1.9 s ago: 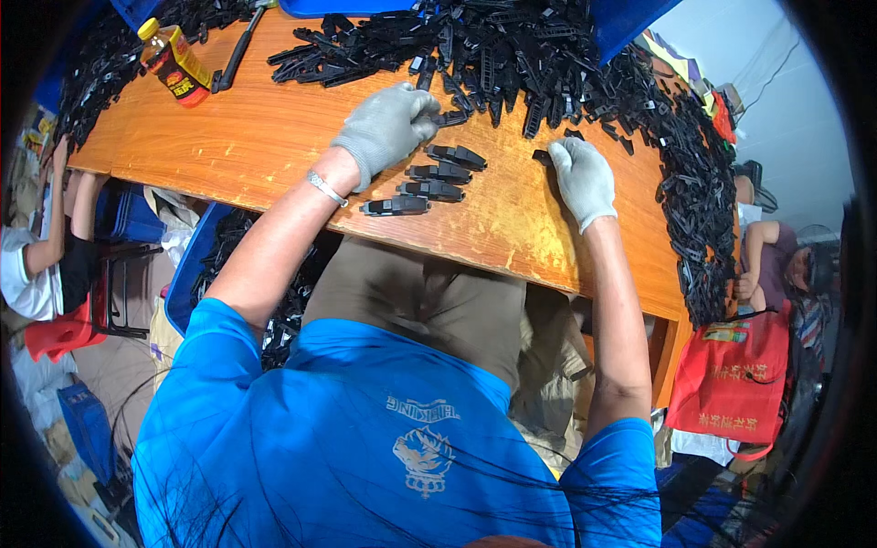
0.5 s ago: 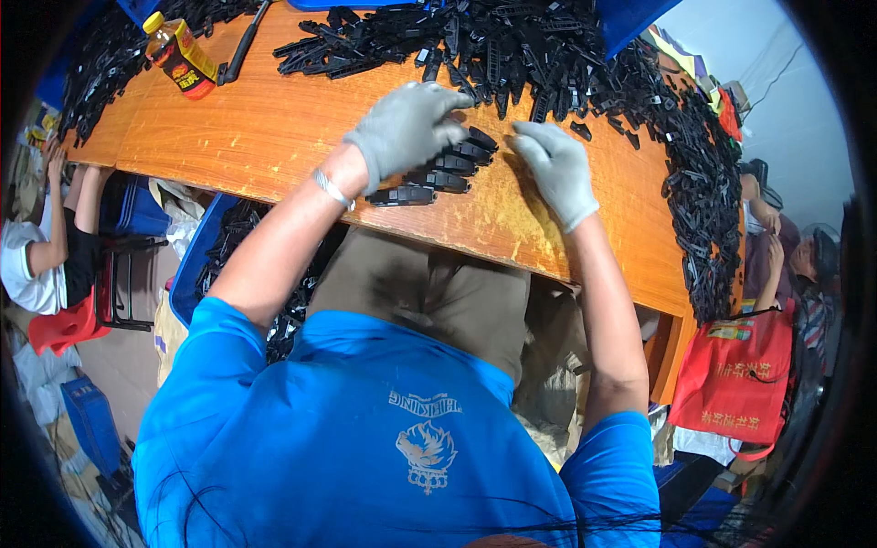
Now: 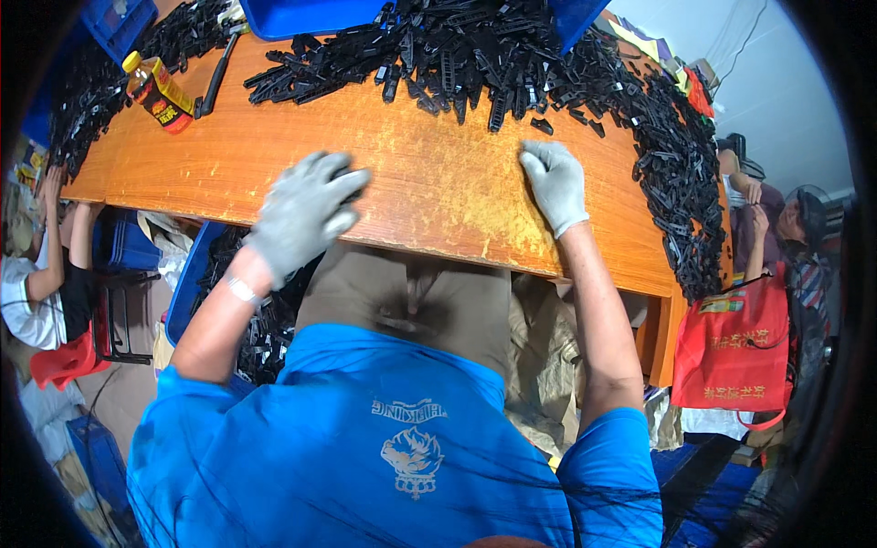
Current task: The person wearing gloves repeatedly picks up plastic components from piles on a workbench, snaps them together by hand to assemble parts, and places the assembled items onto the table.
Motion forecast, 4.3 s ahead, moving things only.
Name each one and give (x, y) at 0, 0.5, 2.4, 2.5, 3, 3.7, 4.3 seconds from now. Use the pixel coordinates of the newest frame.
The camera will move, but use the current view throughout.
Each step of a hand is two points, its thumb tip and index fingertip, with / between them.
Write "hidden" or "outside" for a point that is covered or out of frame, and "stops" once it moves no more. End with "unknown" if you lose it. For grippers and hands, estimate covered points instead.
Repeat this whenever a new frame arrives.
long black plastic clip body: (392, 84) (392, 84) (371, 90) (379, 88) (407, 116) (427, 139) (428, 135)
left hand: (348, 215)/(360, 177) (392, 137)/(403, 112) (330, 131)/(335, 98) (357, 113)/(364, 83) (387, 124)/(395, 106) (406, 145)/(415, 129) (407, 142)/(416, 129)
right hand: (526, 156)/(525, 147) (539, 134)/(537, 123) (545, 128)/(543, 113) (556, 109)/(553, 85) (535, 116)/(523, 97) (570, 108)/(571, 102) (536, 71)/(538, 62)

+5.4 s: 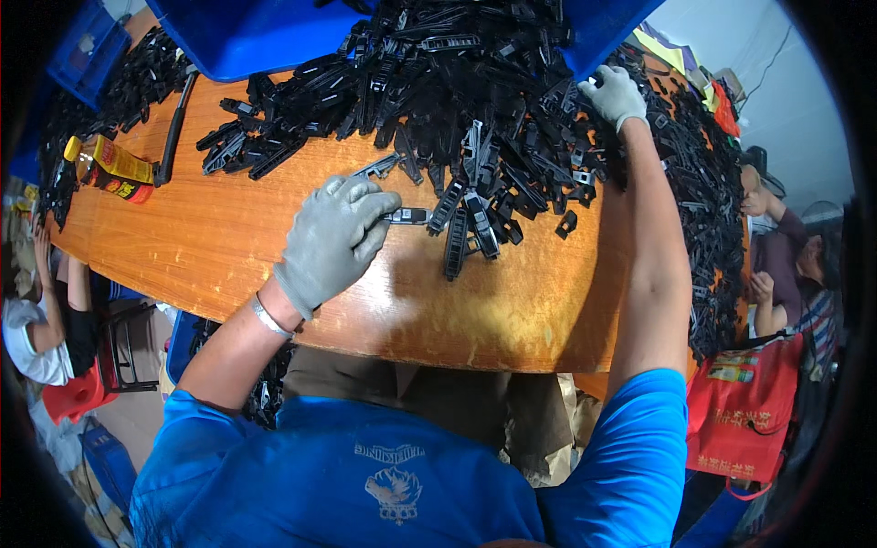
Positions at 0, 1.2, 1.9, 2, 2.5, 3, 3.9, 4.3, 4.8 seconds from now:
long black plastic clip body: (406, 216) (403, 207) (392, 276) (395, 278) (386, 295) (393, 318) (307, 332) hidden hidden
long black plastic clip body: hidden (438, 235) (438, 235) (438, 235) (438, 235) (438, 235) (438, 235) (437, 232) (390, 268)
small black plastic cap: hidden hidden hidden hidden (504, 254) (466, 301) hidden hidden hidden
left hand: (384, 224)/(392, 205) (382, 211)/(387, 194) (370, 284)/(373, 266) (372, 286)/(375, 268) (368, 307)/(374, 270) (377, 310)/(378, 300) (282, 339)/(284, 323) (422, 265)/(420, 229) (356, 283)/(361, 262)
right hand: (580, 82)/(596, 68) (493, 256)/(506, 213) (497, 270)/(500, 262) (502, 264)/(506, 260) (494, 261)/(495, 241) (466, 313)/(472, 299) (402, 334)/(401, 322) (544, 277)/(531, 258) (488, 302)/(497, 283)

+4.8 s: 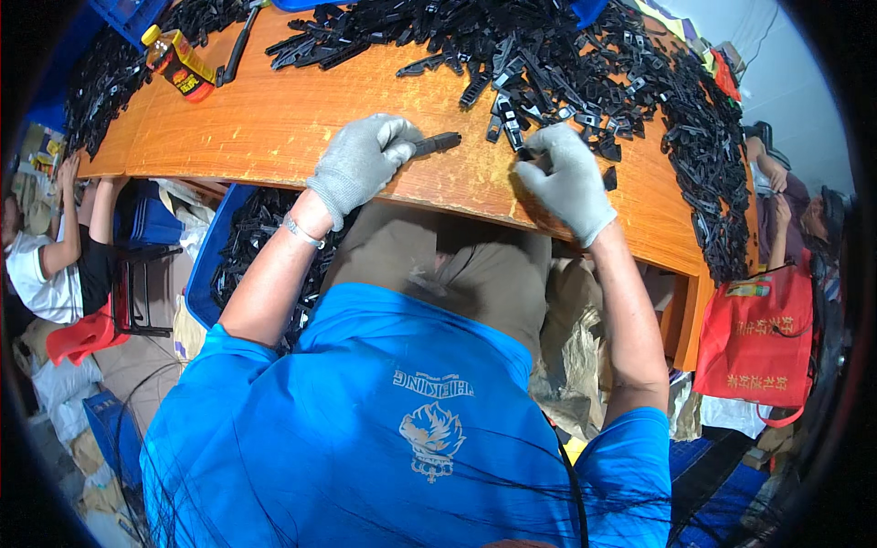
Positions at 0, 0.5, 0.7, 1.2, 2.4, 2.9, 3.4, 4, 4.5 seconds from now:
long black plastic clip body: (434, 144) (441, 153) (441, 153) (439, 151) (437, 147) (441, 145) (423, 149) (384, 172) hidden
small black plastic cap: (532, 156) (494, 169) (497, 166) (452, 150) hidden hidden hidden hidden hidden
small black plastic cap: hidden hidden hidden hidden hidden (454, 168) (455, 145) (399, 172) hidden
left hand: (406, 150)/(410, 135) (419, 160)/(417, 146) (421, 160)/(418, 146) (430, 159)/(429, 146) (420, 157)/(415, 145) (436, 177)/(440, 154) (419, 155)/(413, 138) (361, 183)/(356, 168) (472, 107)/(485, 81)
right hand: (522, 164)/(529, 147) (496, 178)/(499, 164) (497, 175)/(500, 160) (447, 162)/(448, 153) (486, 123)/(498, 114) (452, 182)/(456, 177) (459, 160)/(460, 142) (422, 175)/(423, 164) (508, 124)/(504, 113)

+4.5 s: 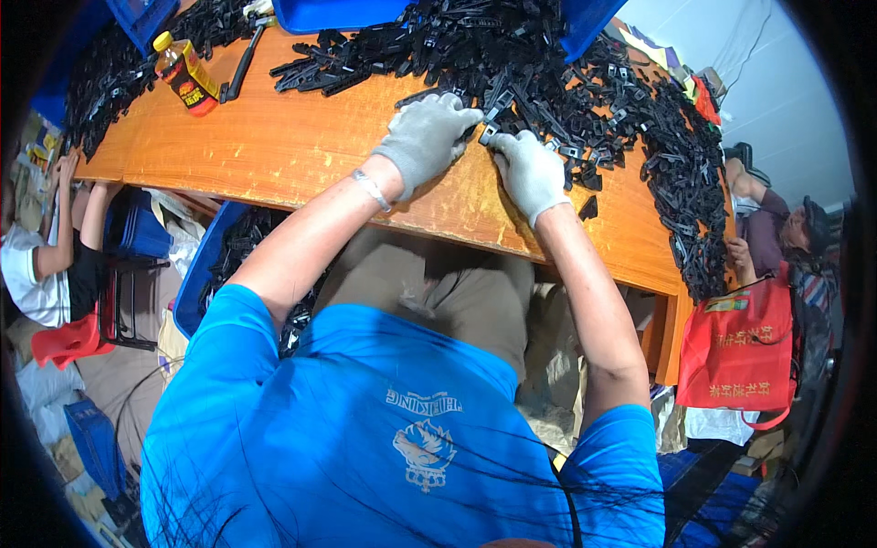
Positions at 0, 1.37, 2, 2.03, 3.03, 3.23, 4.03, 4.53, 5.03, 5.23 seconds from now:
long black plastic clip body: (469, 130) (426, 174) (311, 221) (311, 221) hidden hidden hidden hidden hidden hidden
long black plastic clip body: (418, 97) (418, 97) (418, 97) (418, 97) (418, 145) (417, 147) hidden hidden hidden hidden
long black plastic clip body: hidden hidden hidden hidden hidden hidden hidden (448, 117) (436, 144) (428, 144)
small black plastic cap: (493, 148) (445, 172) (324, 223) (324, 223) hidden hidden hidden hidden hidden hidden
small black plastic cap: hidden hidden hidden hidden hidden hidden (512, 138) (487, 161) (465, 162) (449, 142)
left hand: (465, 139)/(478, 114) (407, 178)/(404, 169) (302, 210)/(307, 193) (308, 196)/(314, 177) (397, 153)/(398, 141) (401, 153)/(401, 142) (394, 137)/(408, 124) (438, 118)/(440, 106) (420, 142)/(419, 132) (412, 149)/(409, 138)
right hand: (498, 155)/(494, 144) (447, 183)/(448, 174) (466, 162)/(468, 152) (473, 155)/(476, 144) (444, 156)/(445, 148) (438, 151)/(438, 142) (520, 150)/(519, 137) (484, 167)/(488, 156) (474, 171)/(470, 165) (451, 149)/(454, 137)

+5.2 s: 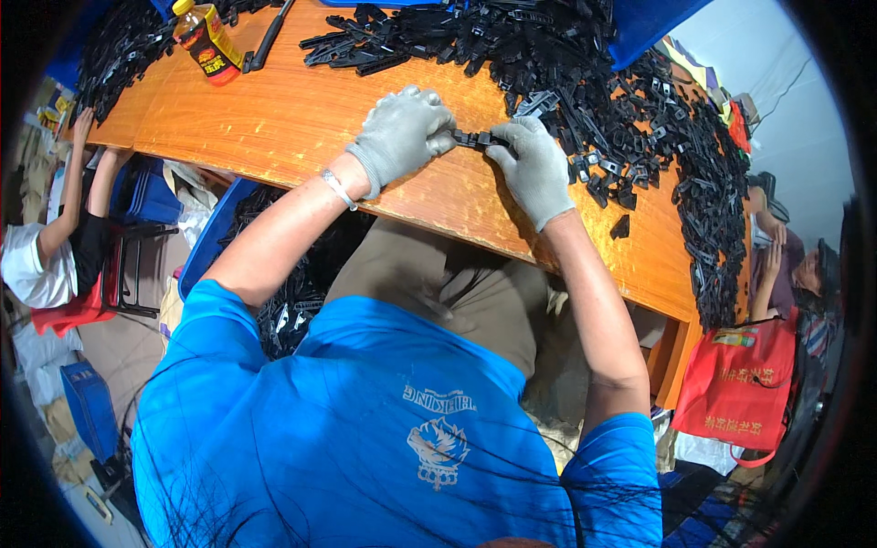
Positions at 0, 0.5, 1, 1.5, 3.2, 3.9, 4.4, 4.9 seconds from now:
long black plastic clip body: (466, 140) (444, 148) hidden hidden hidden hidden hidden hidden
long black plastic clip body: hidden hidden hidden hidden (539, 120) (474, 148) (460, 159) (312, 200)
small black plastic cap: (488, 140) (455, 147) hidden hidden hidden hidden hidden hidden
small black plastic cap: hidden hidden (538, 142) (512, 170) hidden hidden hidden hidden
small black plastic cap: hidden hidden hidden hidden hidden (543, 139) (479, 159) (325, 203)
left hand: (447, 143)/(446, 130) (424, 152)/(420, 141) (497, 117)/(494, 102) (491, 122)/(486, 115) (529, 123)/(531, 113) (454, 144)/(455, 128) (447, 161)/(440, 153) (327, 168)/(340, 149)
right hand: (490, 148)/(495, 136) (464, 158)/(465, 147) (546, 151)/(541, 143) (526, 184)/(522, 177) (544, 150)/(550, 143) (534, 149)/(544, 140) (480, 171)/(482, 159) (476, 142)/(473, 133)

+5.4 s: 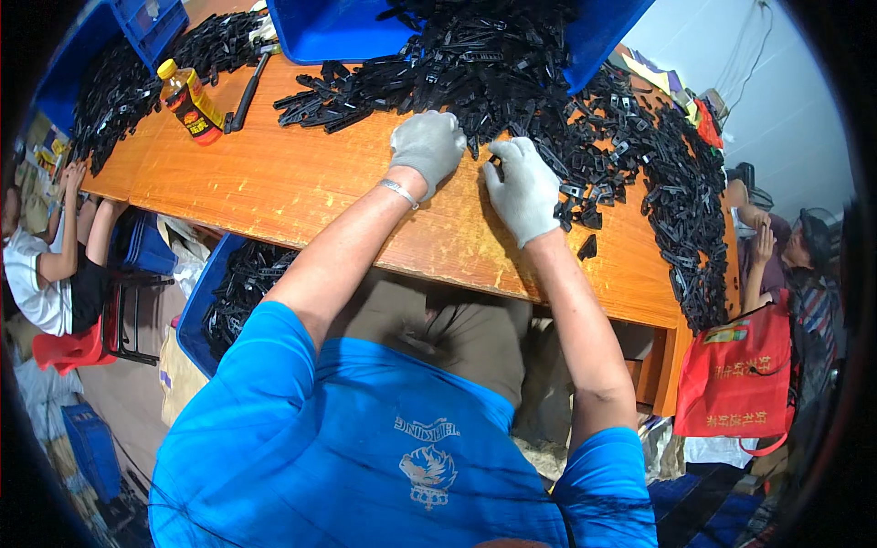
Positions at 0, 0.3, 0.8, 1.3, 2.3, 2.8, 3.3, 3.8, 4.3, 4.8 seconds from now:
long black plastic clip body: hidden hidden hidden (453, 160) (453, 160) (453, 160) (450, 183) (436, 188) (431, 184) hidden
small black plastic cap: (495, 163) (470, 195) (473, 206) (448, 193) hidden hidden hidden hidden hidden hidden
small black plastic cap: hidden hidden hidden hidden hidden (498, 183) (487, 213) (455, 186) hidden hidden
left hand: (464, 139)/(448, 137) (478, 145)/(458, 141) (436, 152)/(428, 149) (398, 198)/(398, 177) (400, 191)/(394, 182) (384, 182)/(397, 160) (430, 185)/(430, 177) (426, 193)/(423, 182) (424, 192)/(419, 179) (391, 170)/(406, 148)
right hand: (487, 163)/(494, 152) (467, 199)/(473, 188) (474, 211)/(478, 203) (443, 203)/(448, 193) (420, 190)/(423, 183) (506, 190)/(496, 182) (487, 225)/(486, 209) (455, 193)/(460, 181) (434, 192)/(441, 185) (518, 164)/(506, 157)

